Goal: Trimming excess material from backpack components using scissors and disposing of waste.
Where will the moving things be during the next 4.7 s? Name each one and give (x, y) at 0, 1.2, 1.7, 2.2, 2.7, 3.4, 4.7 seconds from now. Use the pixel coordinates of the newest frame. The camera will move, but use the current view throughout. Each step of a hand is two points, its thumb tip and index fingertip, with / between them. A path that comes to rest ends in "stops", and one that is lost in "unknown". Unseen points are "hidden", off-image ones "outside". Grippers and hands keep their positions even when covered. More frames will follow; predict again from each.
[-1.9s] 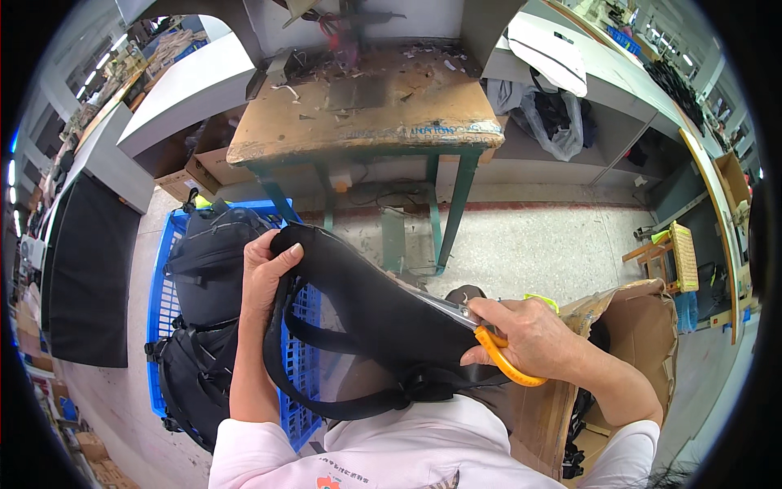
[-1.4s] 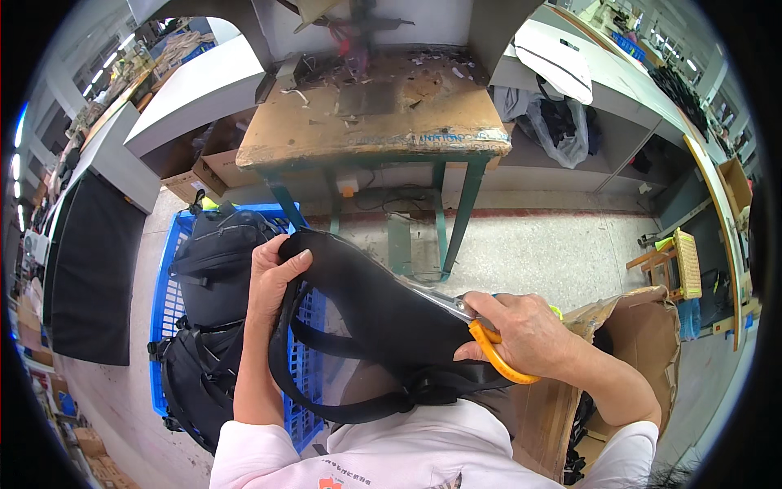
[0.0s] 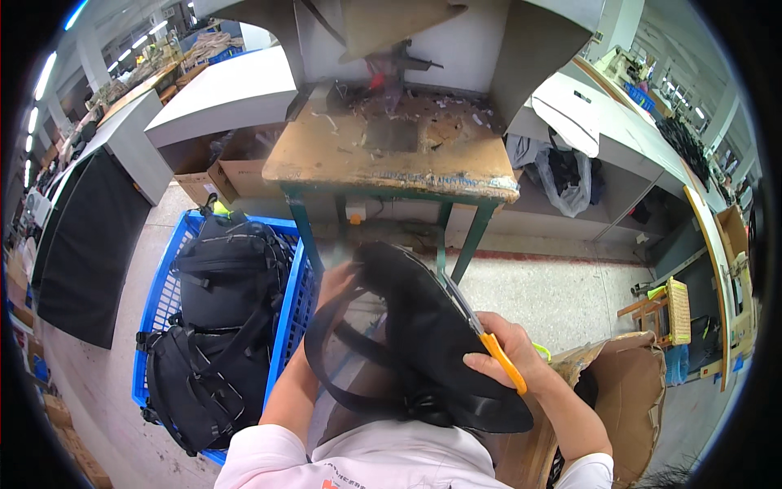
orange-handled scissors: (484, 335) (457, 339) (454, 338) (441, 318) (414, 293) (411, 227) (431, 243)
black backpack panel with beige lining: (422, 340) (376, 337) (371, 333) (358, 328) (341, 319) (314, 222) (338, 218)
left hand: (355, 274)/(361, 269) (346, 260)/(347, 261) (342, 262)/(343, 262) (327, 263)/(329, 261) (310, 260)/(306, 261) (292, 146)/(284, 146) (251, 201)/(251, 182)
right hand: (469, 361)/(471, 321) (429, 376)/(458, 321) (430, 358)/(454, 320) (417, 342)/(440, 306) (396, 321)/(414, 278) (378, 236)/(397, 215) (393, 258)/(411, 232)

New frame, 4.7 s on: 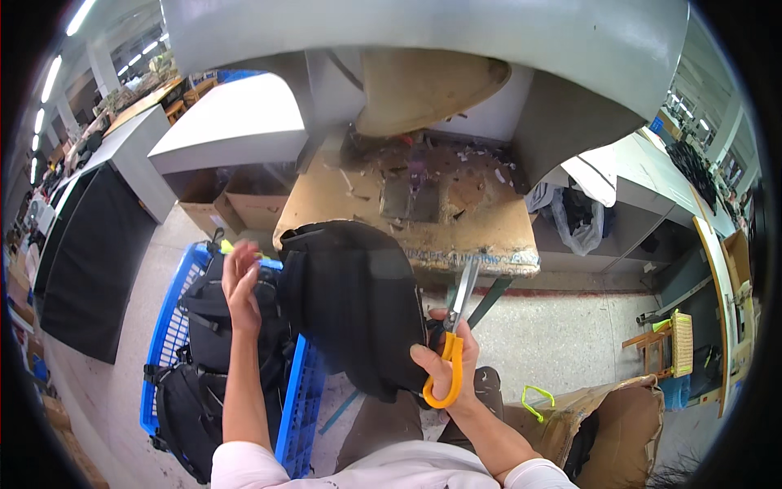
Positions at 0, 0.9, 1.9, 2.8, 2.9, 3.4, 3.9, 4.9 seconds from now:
orange-handled scissors: (451, 334) (470, 401) (460, 415) (510, 392) (506, 399) (486, 397) (483, 396) (480, 393)
black backpack panel with beige lining: (354, 306) (383, 367) (382, 373) (344, 389) (360, 403) (393, 428) stops
left hand: (258, 273)/(256, 247) (298, 353)/(304, 341) (298, 390)/(303, 376) (252, 369)/(251, 340) (284, 385)/(290, 355) (323, 409)/(335, 382) (322, 414)/(335, 388) (324, 419)/(334, 395)
right hand: (412, 351)/(430, 318) (445, 408)/(458, 387) (437, 431)/(464, 402) (487, 417)/(498, 370) (481, 428)/(496, 373) (471, 432)/(475, 379) (472, 421)/(475, 381) (475, 417)/(477, 382)

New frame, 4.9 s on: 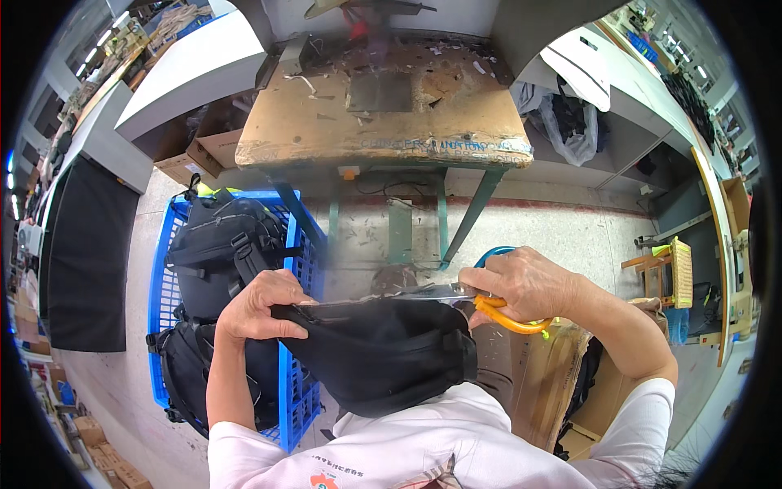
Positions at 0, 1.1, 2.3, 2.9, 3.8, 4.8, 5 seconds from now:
orange-handled scissors: (478, 300) (455, 291) (492, 299) (495, 316) (474, 325) (457, 332) (447, 331)
black backpack panel with beige lining: (381, 352) (352, 345) (374, 343) (374, 355) (366, 363) (358, 364) (359, 366)
left hand: (307, 342)/(315, 312) (246, 313)/(248, 282) (258, 298)/(257, 269) (257, 302)/(254, 276) (251, 314)/(240, 291) (250, 321)/(236, 301) (251, 324)/(240, 301)
right hand: (474, 329)/(473, 287) (443, 323)/(427, 288) (503, 352)/(476, 284) (494, 357)/(484, 306) (471, 373)/(469, 310) (452, 377)/(458, 321) (444, 381)/(452, 320)

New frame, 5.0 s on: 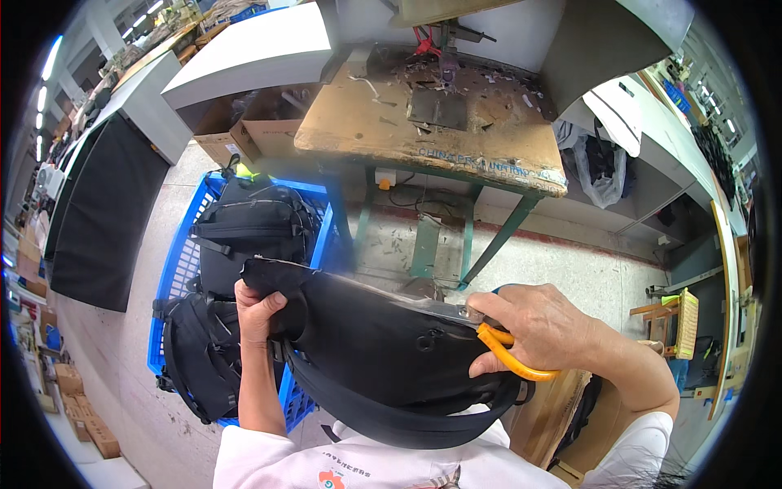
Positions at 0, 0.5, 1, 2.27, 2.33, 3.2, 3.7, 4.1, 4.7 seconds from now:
orange-handled scissors: (481, 328) (469, 323) (459, 315) (509, 237) (537, 250) (458, 151) (456, 152) (466, 173) (455, 141)
black backpack panel with beige lining: (385, 357) (380, 357) (379, 354) (388, 326) (379, 312) (328, 127) (337, 118) (340, 137) (326, 128)
left hand: (285, 299)/(278, 275) (286, 302)/(275, 277) (293, 298)/(286, 276) (283, 284)/(285, 258) (269, 271)/(270, 245) (239, 50)/(240, 47) (257, 41)/(258, 41) (260, 58)/(263, 54) (235, 55)/(235, 53)
right hand: (473, 373)/(485, 319) (458, 368)/(475, 316) (450, 365)/(463, 309) (513, 295)/(486, 227) (520, 303)/(500, 241) (424, 159)/(434, 141) (421, 155)/(435, 139) (433, 177)/(442, 163) (422, 149)/(433, 131)

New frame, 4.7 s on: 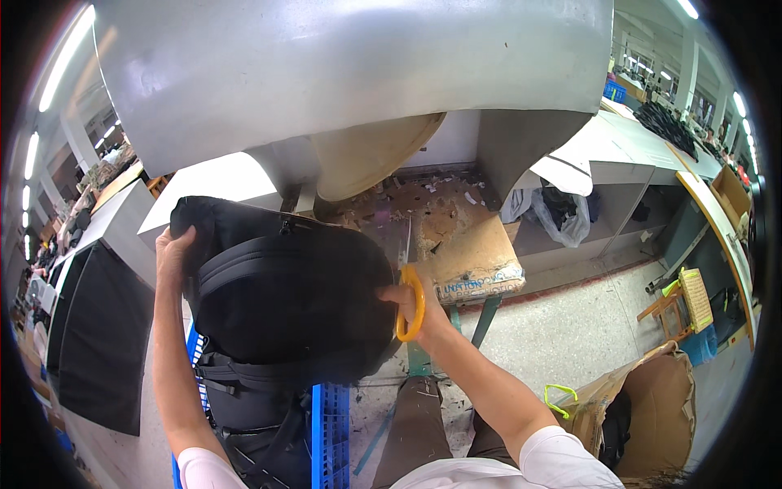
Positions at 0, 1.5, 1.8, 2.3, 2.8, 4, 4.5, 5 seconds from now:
orange-handled scissors: (408, 276) (487, 402) (480, 410) (480, 404) (442, 406) (495, 423) (494, 392) (465, 402)
black backpack panel with beige lining: (291, 293) (427, 444) (423, 450) (414, 448) (331, 434) (400, 439) (404, 416) (393, 412)
left hand: (194, 227)/(194, 222) (420, 440)/(416, 421) (413, 425)/(411, 423) (368, 433)/(371, 423) (321, 445)/(319, 445) (341, 385)/(340, 377) (338, 358)/(338, 354) (323, 380)/(321, 377)
right hand: (379, 296)/(387, 270) (475, 416)/(457, 396) (472, 423)/(452, 402) (472, 417)/(449, 398) (413, 422)/(416, 382) (485, 440)/(469, 409) (487, 407)/(487, 376) (463, 409)/(462, 380)

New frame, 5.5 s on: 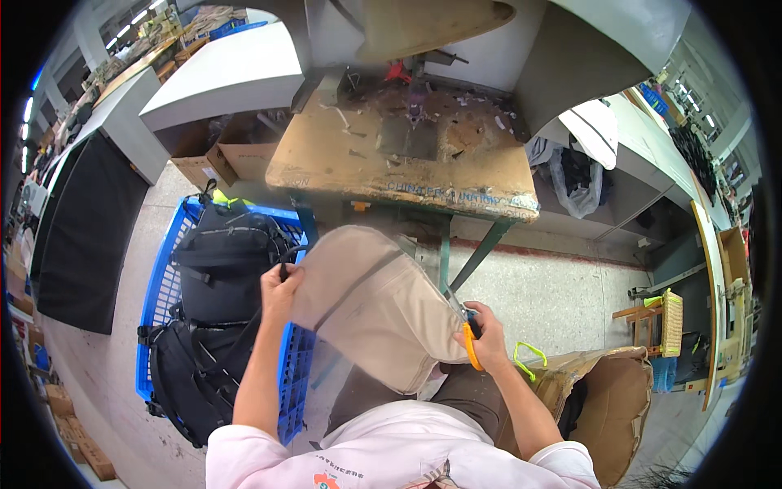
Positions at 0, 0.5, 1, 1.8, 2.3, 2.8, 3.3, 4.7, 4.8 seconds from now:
orange-handled scissors: (467, 326) (470, 219) (473, 191) (487, 221) (473, 281) (461, 268) (403, 337) (461, 163) (463, 168)
black backpack panel with beige lining: (376, 308) (349, 242) (356, 219) (365, 229) (403, 280) (238, 330) (231, 274) (318, 188) (319, 189)
left hand: (300, 273)/(298, 274) (246, 150)/(245, 157) (262, 124)/(259, 130) (283, 130)/(278, 135) (309, 231)/(314, 164) (170, 331)/(170, 305) (144, 355)/(150, 325) (212, 223)/(217, 209) (214, 225)/(219, 210)
right hand: (455, 335)/(469, 303) (455, 248)/(458, 213) (460, 217)/(460, 190) (470, 247)/(470, 222) (464, 305)/(453, 248) (428, 305)/(437, 247) (371, 361)/(379, 323) (432, 183)/(443, 158) (435, 186)/(445, 161)

